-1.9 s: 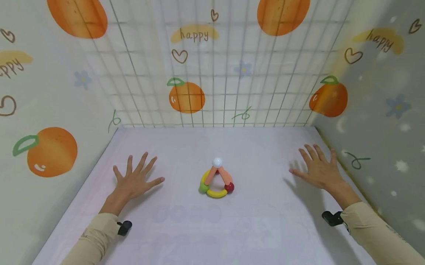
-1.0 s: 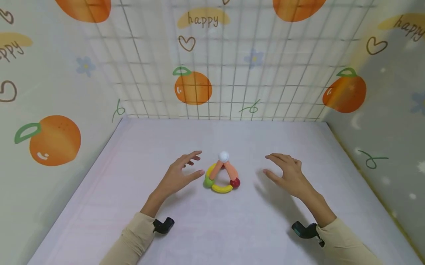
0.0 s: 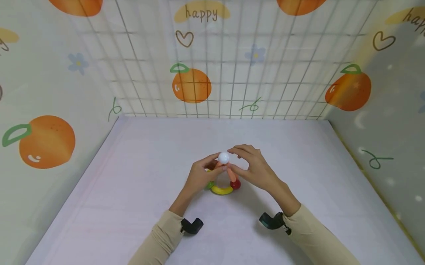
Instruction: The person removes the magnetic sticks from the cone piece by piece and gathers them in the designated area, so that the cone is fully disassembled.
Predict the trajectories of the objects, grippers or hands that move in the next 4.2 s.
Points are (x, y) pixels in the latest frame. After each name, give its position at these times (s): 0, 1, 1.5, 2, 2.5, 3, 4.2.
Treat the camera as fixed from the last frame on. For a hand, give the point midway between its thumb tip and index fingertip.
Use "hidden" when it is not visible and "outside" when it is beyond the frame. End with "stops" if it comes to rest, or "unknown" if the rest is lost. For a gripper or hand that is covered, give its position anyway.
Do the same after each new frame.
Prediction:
white ball: (224, 158) (235, 148) (256, 153) (259, 157) stops
right hand: (227, 161) (233, 150) (254, 154) (256, 158) (255, 159) (254, 158) (228, 166)

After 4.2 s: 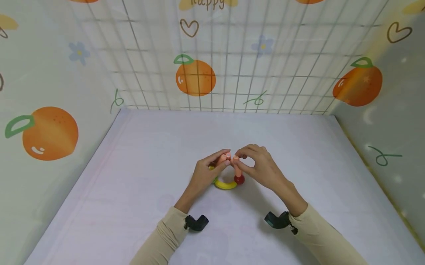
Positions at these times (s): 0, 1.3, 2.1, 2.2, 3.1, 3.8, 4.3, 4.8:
straight pink stick: (237, 167) (250, 169) (256, 172) (257, 172) (258, 179) (256, 181) hidden hidden
straight pink stick: (221, 160) (221, 160) (221, 160) (221, 160) (221, 160) (221, 160) (221, 160) (213, 165)
left hand: (227, 157) (228, 158) (228, 158) (228, 158) (227, 157) (225, 155) (223, 158) (215, 157)
right hand: (233, 162) (254, 164) (264, 169) (265, 170) (267, 180) (256, 174) (238, 176) (235, 180)

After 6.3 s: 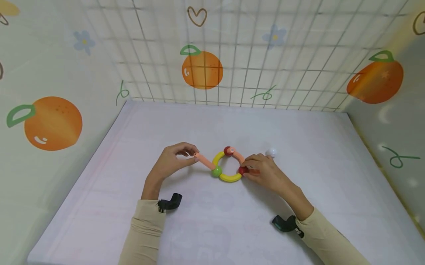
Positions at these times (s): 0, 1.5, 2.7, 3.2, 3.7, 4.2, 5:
straight pink stick: (205, 161) (198, 172) (205, 168) stops
straight pink stick: (231, 150) (231, 150) (231, 150) (235, 149) (261, 140) (269, 156) (273, 159)
left hand: (197, 156) (196, 163) (230, 151) stops
right hand: (241, 172) (242, 171) (230, 153) (239, 150) (266, 140) (274, 155) (283, 160)

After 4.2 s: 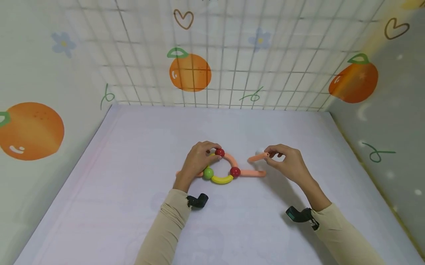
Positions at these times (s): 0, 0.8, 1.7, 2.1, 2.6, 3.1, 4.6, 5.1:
straight pink stick: (252, 173) (252, 173) (252, 173) (252, 173) (250, 173) (249, 175) (266, 165) (263, 164)
left hand: (219, 154) (220, 154) (217, 151) (228, 166) (231, 172) stops
right hand: (264, 155) (272, 159) (274, 156) (259, 167) (253, 173) (253, 178) (269, 166) (266, 165)

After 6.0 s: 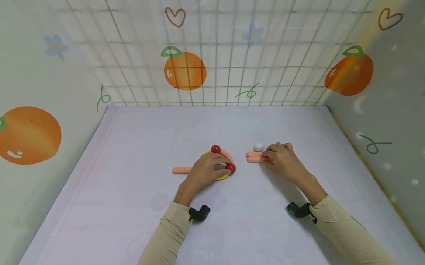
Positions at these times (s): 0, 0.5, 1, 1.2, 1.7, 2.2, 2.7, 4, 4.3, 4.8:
straight pink stick: (183, 170) (183, 170) (183, 170) (179, 171) (194, 185) (209, 195) (224, 182) (229, 175) (228, 175) (234, 177)
green ball: hidden hidden hidden hidden (204, 176) (212, 175) (212, 166) stops
red ball: (230, 169) (230, 169) (230, 169) (230, 168) (225, 161) (215, 152) (198, 149) (191, 154) stops
red ball: (216, 149) (216, 149) hidden hidden hidden (192, 162) (187, 170) hidden hidden hidden
curved yellow stick: (222, 177) (222, 177) (222, 177) (218, 176) (219, 174) (221, 164) (210, 154) (203, 154) stops
curved yellow stick: hidden hidden hidden hidden (198, 169) (199, 174) (200, 175) (207, 179) stops
curved pink stick: (227, 155) (227, 155) (230, 159) (231, 159) (221, 153) (207, 151) (191, 153) hidden hidden hidden
left hand: (228, 168) (228, 161) (230, 159) (229, 158) (217, 153) (203, 151) (188, 155) (214, 165) stops
right hand: (262, 159) (262, 162) (256, 167) (256, 168) (258, 173) (254, 174) (251, 176) (234, 176) (234, 179) (240, 179)

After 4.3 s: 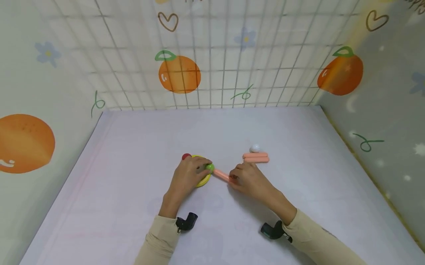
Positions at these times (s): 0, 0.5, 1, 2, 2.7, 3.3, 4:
straight pink stick: (224, 177) (229, 179) (253, 165) stops
left hand: (210, 168) (209, 167) (208, 167) (208, 167) (208, 167) (202, 166) (190, 178)
right hand: (230, 180) (236, 180) (259, 168) (263, 166) (262, 166) (249, 171) (220, 167)

